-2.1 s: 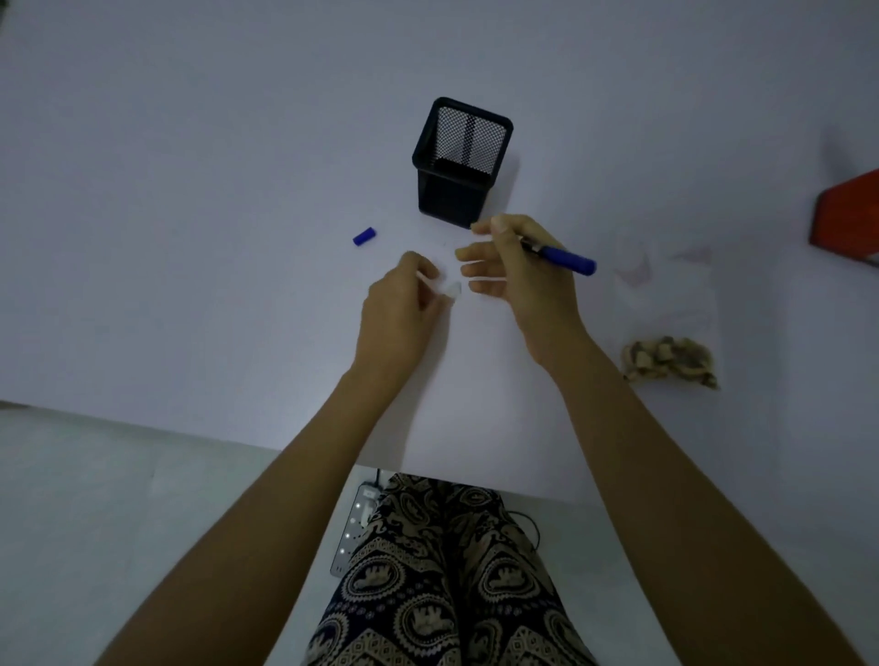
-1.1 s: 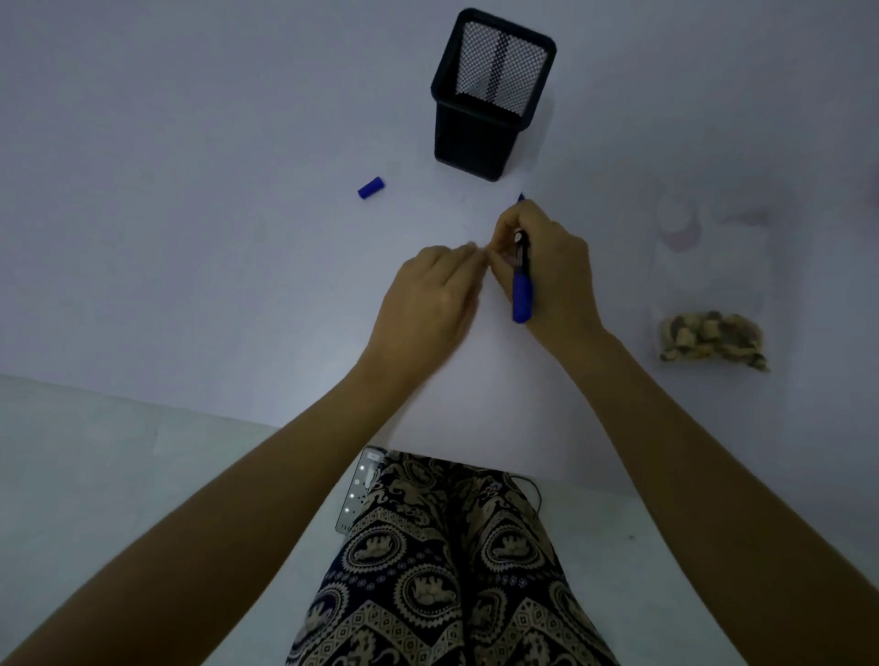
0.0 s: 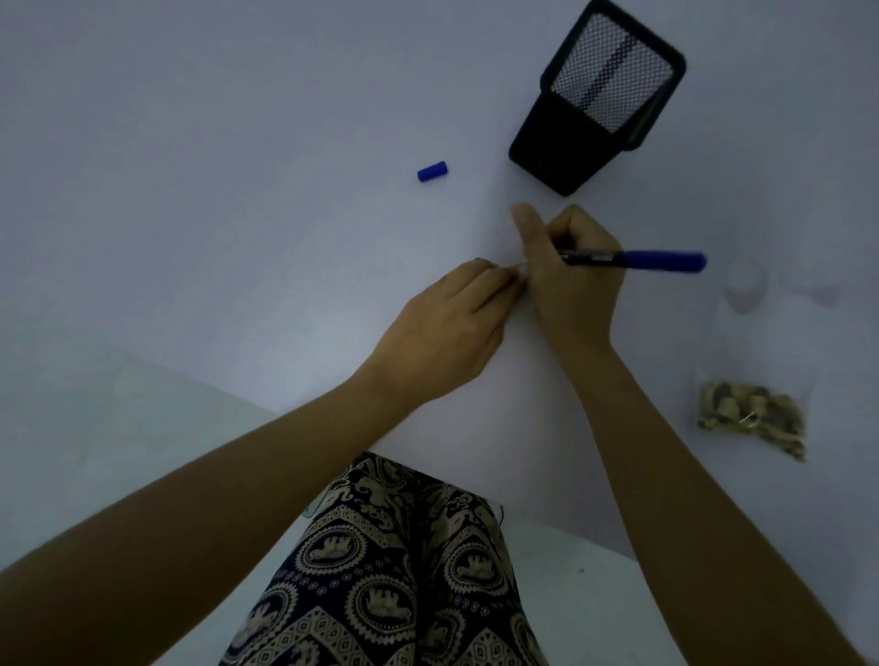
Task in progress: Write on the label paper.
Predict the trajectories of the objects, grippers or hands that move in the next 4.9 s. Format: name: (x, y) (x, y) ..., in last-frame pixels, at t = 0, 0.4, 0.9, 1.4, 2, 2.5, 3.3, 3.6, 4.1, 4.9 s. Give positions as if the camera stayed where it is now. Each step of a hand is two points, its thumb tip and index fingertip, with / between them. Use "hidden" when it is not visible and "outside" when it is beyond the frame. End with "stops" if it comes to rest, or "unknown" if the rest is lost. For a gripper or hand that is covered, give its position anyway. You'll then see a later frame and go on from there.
blue marker pen: (618, 258) (600, 248) (595, 250) (592, 254) (596, 255) (596, 256) (592, 259) stops
right hand: (525, 208)/(542, 250) (533, 229)/(547, 259) (532, 233)/(546, 262) (532, 240)/(544, 265) (537, 244)/(548, 265) (544, 246)/(550, 268) (539, 247)/(550, 268) (536, 247)/(551, 266) (541, 241)/(555, 267) (553, 246)/(562, 269)

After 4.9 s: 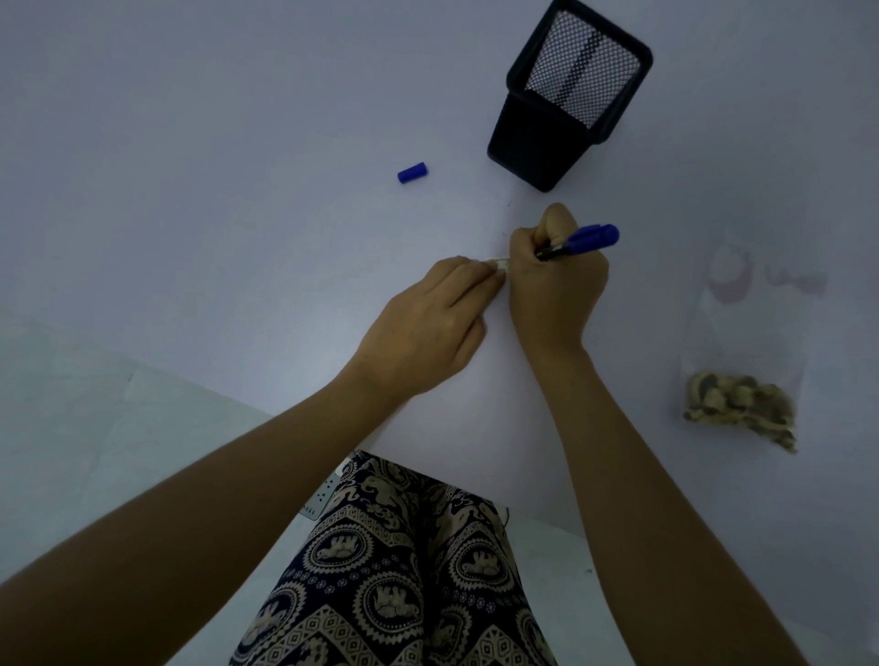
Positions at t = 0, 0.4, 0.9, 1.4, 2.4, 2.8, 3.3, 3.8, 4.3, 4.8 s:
blue marker pen: (566, 246) (590, 254) (579, 255) (579, 251) (624, 243) (663, 232) (713, 248) (702, 228) outside outside
small blue pen cap: (412, 173) (412, 173) (412, 173) (412, 173) (412, 173) (412, 173) (412, 173) (412, 172) outside outside
small white label sticker: (501, 264) (500, 267) (498, 266) (503, 268) (516, 265) (516, 263) (524, 266) (533, 266) stops
left hand: (476, 302)/(490, 270) (472, 302)/(490, 269) (475, 304)/(490, 270) (474, 305)/(490, 271) (475, 309)/(492, 270) (474, 310)/(493, 271) (480, 300)/(496, 266) (403, 172)/(393, 168) outside unknown
right hand: (531, 237)/(539, 259) (525, 237)/(537, 256) (518, 240)/(534, 262) (526, 238)/(532, 260) (564, 230)/(577, 255) (591, 227)/(617, 247) (630, 233)/(665, 242) (628, 146)/(648, 197) outside unknown

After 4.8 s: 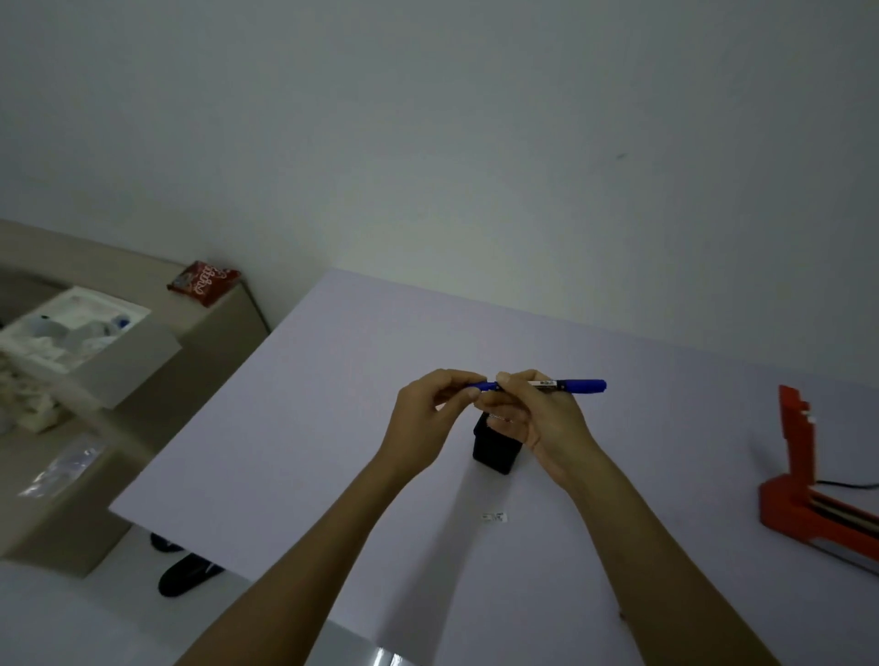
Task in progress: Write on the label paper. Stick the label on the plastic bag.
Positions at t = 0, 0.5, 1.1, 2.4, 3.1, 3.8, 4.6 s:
blue marker pen: (541, 386) (553, 378) (482, 419) (504, 425) stops
small blue pen cap: (485, 386) (510, 383) (462, 403) (489, 396) stops
small white label sticker: (494, 516) (494, 516) (494, 516) (496, 513) (557, 394) (537, 401) (528, 403)
left hand: (474, 387)/(482, 378) (496, 382)/(501, 375) (465, 399)/(469, 402) (490, 519)/(495, 509) (559, 395)/(559, 370) (536, 385)/(540, 384) (530, 387)/(530, 383)
right hand: (498, 376)/(498, 383) (510, 367)/(506, 381) (538, 430)/(537, 434) (498, 521)/(505, 520) (557, 381)/(558, 391) (552, 387)/(536, 395) (544, 390)/(535, 398)

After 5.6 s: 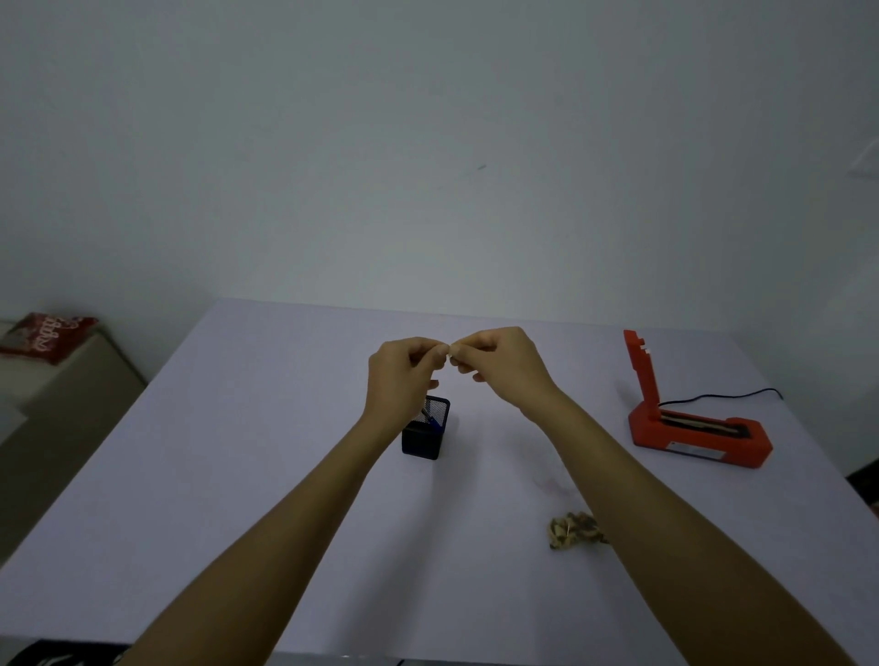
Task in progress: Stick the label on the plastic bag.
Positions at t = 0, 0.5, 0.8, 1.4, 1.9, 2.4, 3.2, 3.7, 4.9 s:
small white label sticker: (449, 353) (453, 349) (460, 340) (454, 366) (406, 419) (393, 461) (531, 398) (579, 444) (558, 487)
white label backing strip: hidden hidden hidden (462, 370) (434, 477) (407, 531) stops
left hand: (439, 344)/(445, 346) (447, 344)/(451, 342) (456, 335)/(460, 336) (441, 359)/(447, 362) (389, 415)/(396, 419) (382, 456)/(388, 461) (512, 397)/(527, 392) (570, 443)/(568, 446) (549, 485)/(539, 489)
right hand: (456, 348)/(451, 353) (459, 350)/(451, 346) (464, 336)/(461, 341) (478, 371)/(470, 374) (453, 471)/(447, 475) (429, 476)/(429, 482) (534, 398)/(530, 399) (590, 448)/(586, 453) (566, 487)/(578, 496)

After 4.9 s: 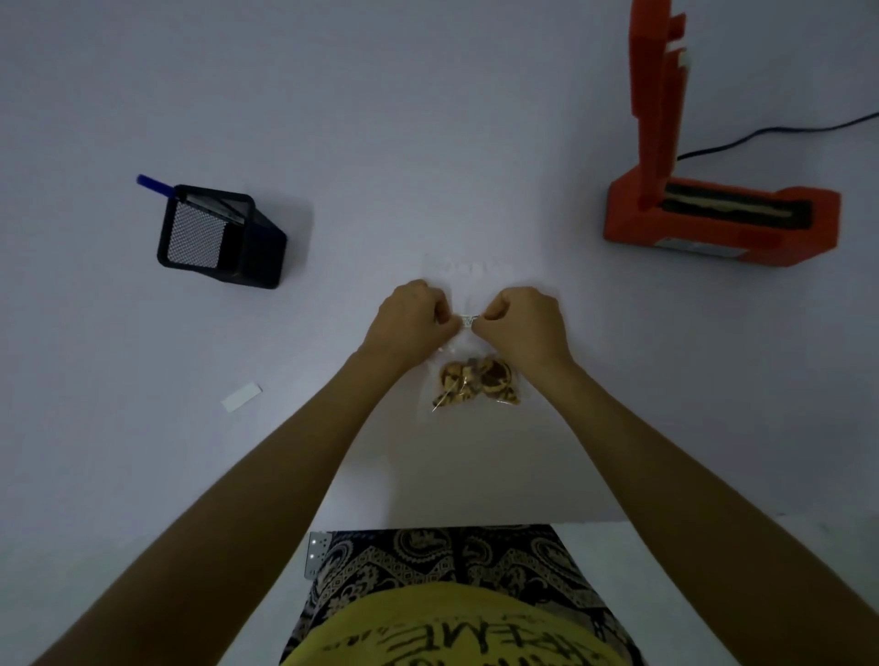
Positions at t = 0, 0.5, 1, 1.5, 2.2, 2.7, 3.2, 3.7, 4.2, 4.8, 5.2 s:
small white label sticker: (467, 321) (462, 320) (470, 322) (471, 321) (463, 321) (466, 320) (462, 318) (441, 262) (432, 140) (430, 115) (438, 113)
clear plastic bag of nuts: (471, 342) (471, 342) (471, 342) (471, 342) (471, 342) (471, 342) (471, 342) (446, 282) (437, 155) (434, 132) (431, 127)
left hand: (455, 317)/(441, 322) (458, 305)/(436, 310) (461, 312)/(436, 313) (460, 310)/(437, 313) (440, 357)/(447, 327) (441, 354)/(446, 325) (419, 332)/(402, 307) (406, 286)/(384, 277) (389, 159)/(388, 162) (391, 134)/(384, 140) (495, 140)/(489, 117)
right hand: (480, 320)/(496, 331) (465, 314)/(501, 306) (488, 318)/(515, 309) (495, 310)/(509, 304) (490, 359)/(480, 322) (495, 355)/(486, 317) (511, 340)/(532, 320) (487, 296)/(487, 289) (473, 175)/(474, 167) (473, 128)/(479, 151) (573, 240)/(584, 241)

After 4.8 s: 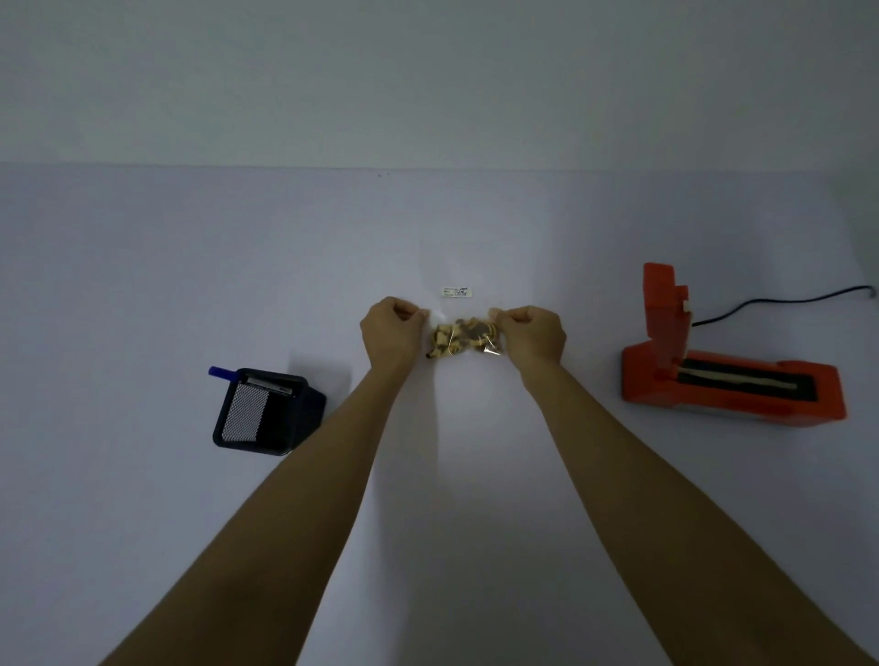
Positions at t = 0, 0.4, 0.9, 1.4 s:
red heat sealer: (731, 383) (731, 383) (723, 383) (683, 302)
left hand: (423, 308)/(415, 312) (518, 329)/(512, 309) (698, 411)/(696, 361) (650, 321)/(626, 285)
right hand: (494, 304)/(499, 321) (596, 418)/(605, 418) (802, 437)/(845, 384) (763, 334)/(790, 286)

